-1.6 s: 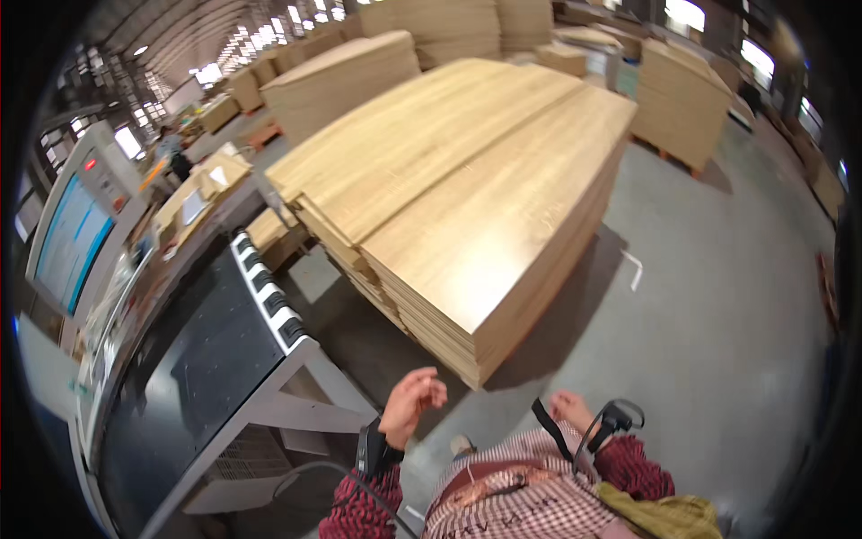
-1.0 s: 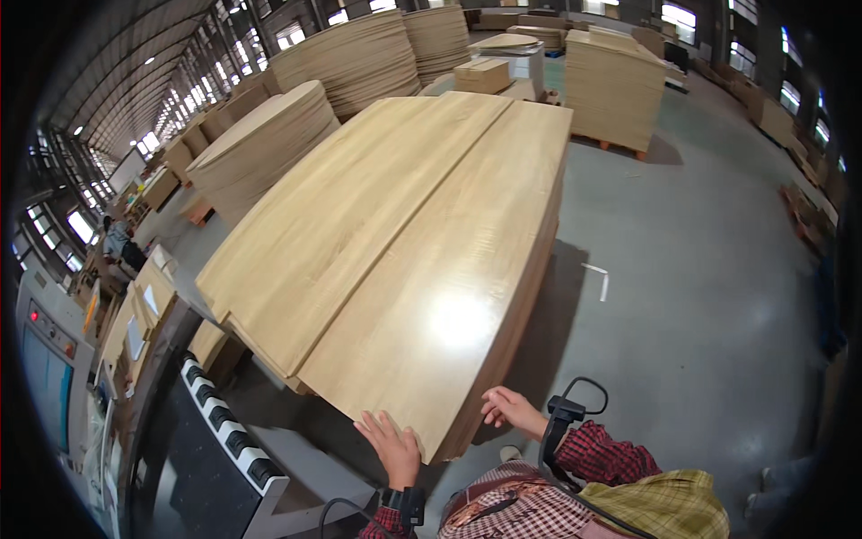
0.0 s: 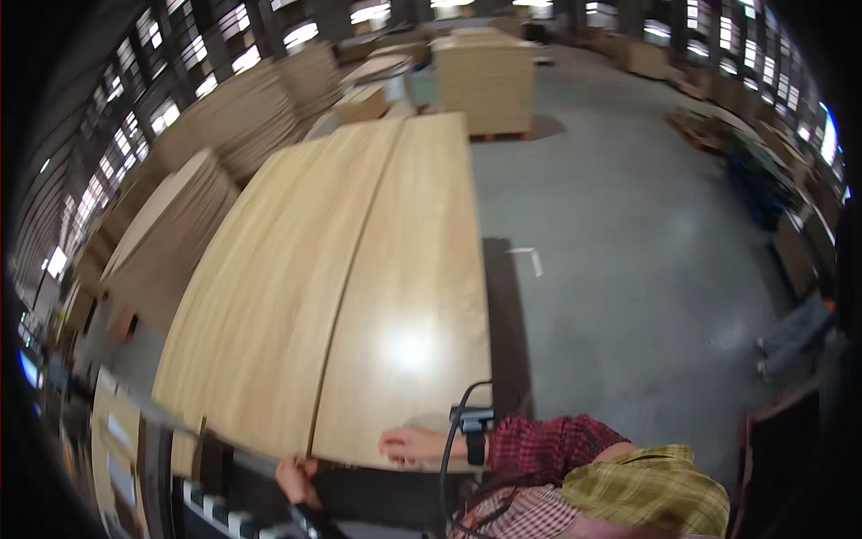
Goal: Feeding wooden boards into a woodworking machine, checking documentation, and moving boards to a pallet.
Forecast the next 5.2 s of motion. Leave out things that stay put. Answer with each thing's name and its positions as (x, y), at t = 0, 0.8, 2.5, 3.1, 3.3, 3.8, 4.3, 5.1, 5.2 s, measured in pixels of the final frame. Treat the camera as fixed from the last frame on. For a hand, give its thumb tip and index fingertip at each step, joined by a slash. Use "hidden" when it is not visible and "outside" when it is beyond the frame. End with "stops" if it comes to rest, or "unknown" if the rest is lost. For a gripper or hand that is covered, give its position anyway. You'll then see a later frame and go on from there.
long light wooden board: (303, 276) (303, 283) (303, 410) (292, 474) outside outside outside hidden hidden
left hand: (291, 451)/(296, 451) (348, 443)/(356, 442) outside outside outside unknown
right hand: (386, 451)/(389, 456) (355, 398)/(357, 402) (400, 516)/(385, 507) outside outside unknown

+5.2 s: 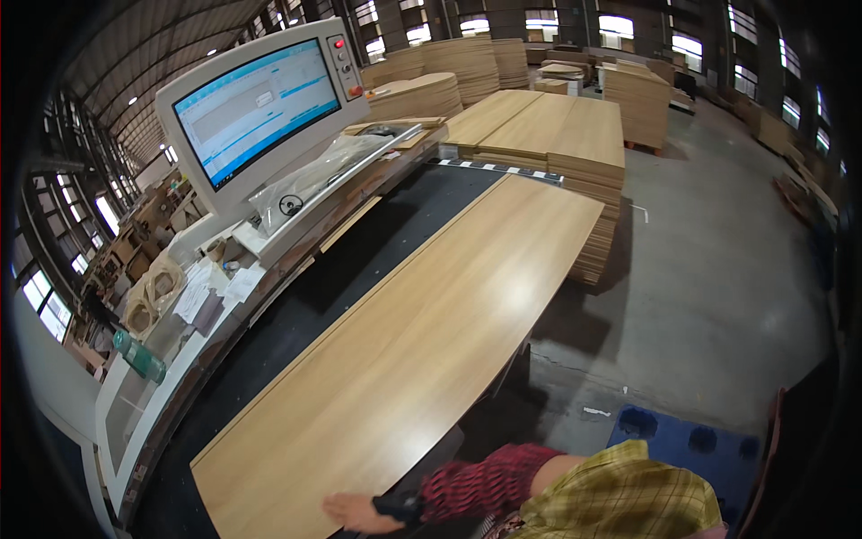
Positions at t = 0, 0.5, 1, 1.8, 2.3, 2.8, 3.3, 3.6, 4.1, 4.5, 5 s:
long light wooden board: (418, 344) (423, 371) (475, 308) (454, 326) (365, 396) (305, 428) (263, 461) (240, 472) (218, 474) (214, 485) (226, 456)
left hand: outside outside (404, 486)/(372, 480) (372, 508)/(348, 507) (393, 503)/(362, 497) (339, 515)/(318, 504) (314, 523)/(287, 508) (291, 531)/(268, 516) (260, 533)/(239, 520) outside/(229, 533) unknown
right hand: (349, 528)/(328, 512) (518, 362)/(514, 352) (599, 234)/(594, 242) (578, 249)/(577, 249) (532, 341)/(509, 311) (490, 347)/(461, 324) (421, 418)/(380, 391) (384, 449)/(360, 439) (332, 460)/(313, 440) (326, 445)/(301, 430) (318, 425)/(300, 412)

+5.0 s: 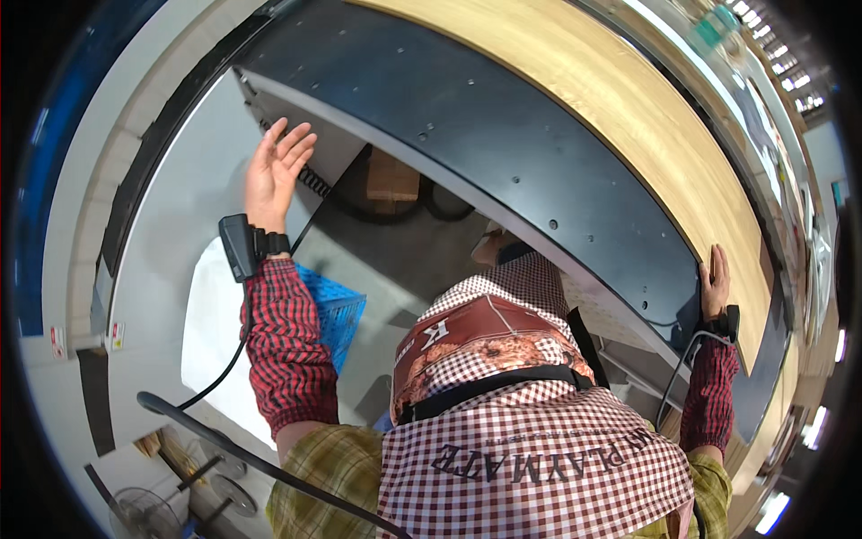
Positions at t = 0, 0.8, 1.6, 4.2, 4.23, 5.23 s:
long light wooden board: (633, 115) (647, 107) (652, 113) (607, 62) (604, 62) (599, 62)
left hand: (271, 132)/(290, 120) (537, 83)/(542, 60) (556, 127)/(548, 90) (554, 101)/(557, 72) stops
right hand: (704, 265)/(714, 247) (687, 278)/(708, 259) (685, 283)/(704, 259) (669, 219)/(688, 196) (669, 221)/(687, 198) (672, 216)/(694, 202)

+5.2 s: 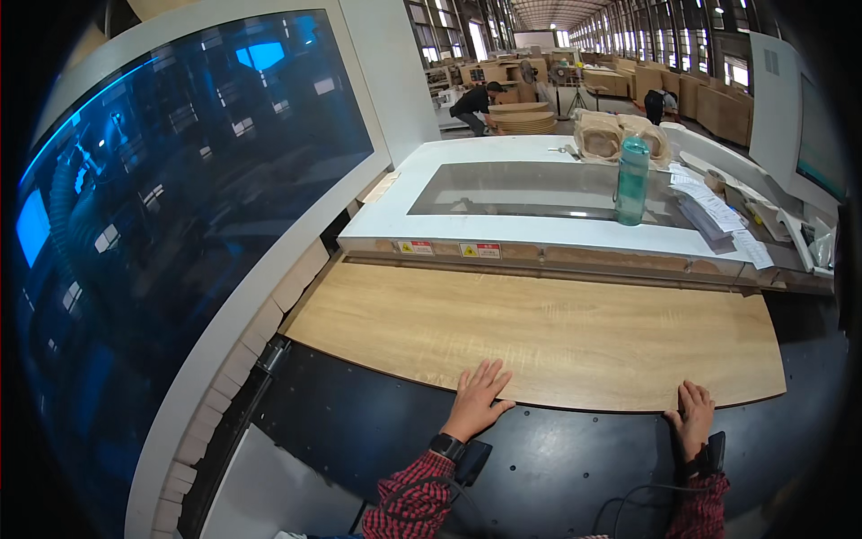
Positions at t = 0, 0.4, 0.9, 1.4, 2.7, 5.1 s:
long light wooden board: (545, 337) (542, 338) (536, 340) (542, 339) (473, 328) (473, 328)

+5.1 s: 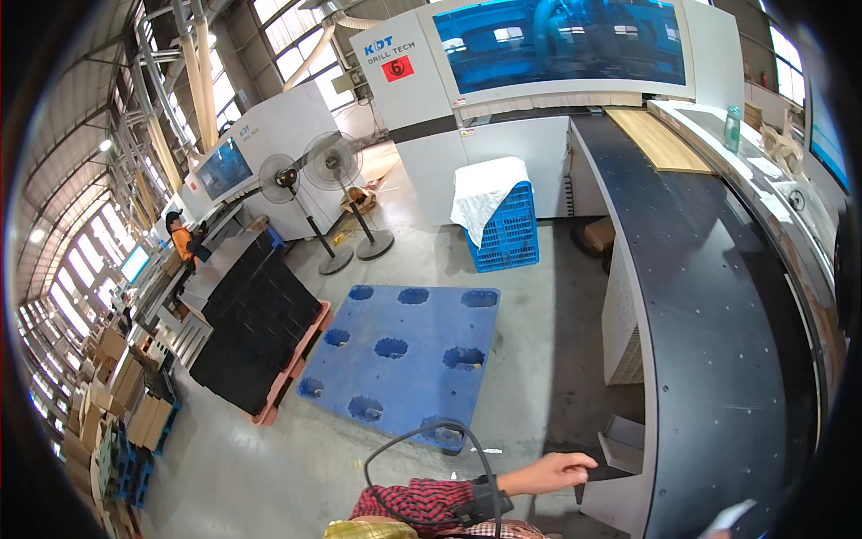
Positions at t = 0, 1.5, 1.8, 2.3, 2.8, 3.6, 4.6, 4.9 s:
white material label card: hidden (487, 270) (482, 256) (477, 246) (506, 208) (524, 167) (556, 166) (546, 167)
left hand: (583, 476)/(595, 465) (478, 284)/(482, 287) (475, 264)/(478, 264) (471, 248)/(474, 250) (502, 214)/(506, 216) (517, 169)/(520, 173) (552, 168)/(555, 172) (537, 170)/(542, 173)

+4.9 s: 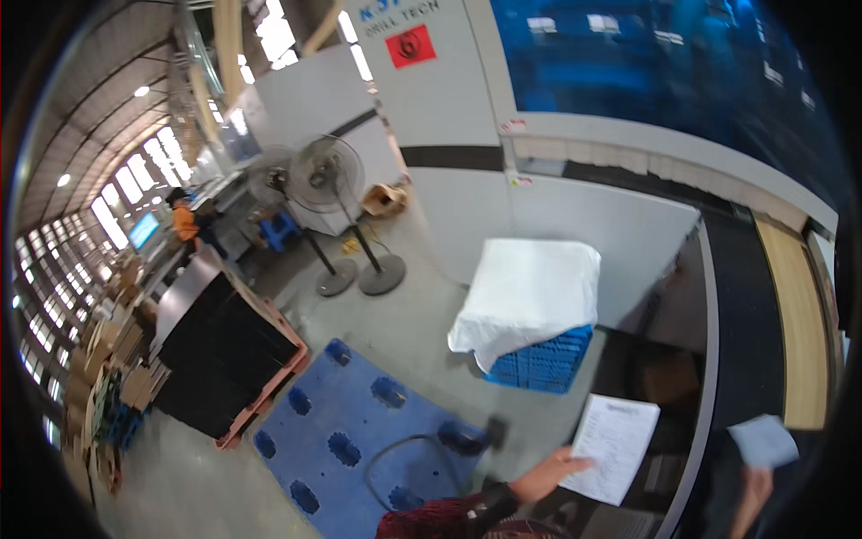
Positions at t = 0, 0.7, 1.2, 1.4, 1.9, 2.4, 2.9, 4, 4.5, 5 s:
white material label card: (610, 449) (378, 447) (395, 447) (384, 449) (391, 466) (372, 454) (365, 449) (386, 462) stops
white material label card: hidden (422, 460) (446, 415) (441, 458) (404, 423) (418, 471) (410, 477) (445, 469) stops
left hand: (586, 459)/(596, 454) (363, 460)/(373, 447) (383, 467)/(395, 454) (380, 470)/(389, 455) (379, 483)/(390, 473) (374, 479)/(383, 468) (366, 475)/(379, 462) (381, 481)/(393, 474) stops

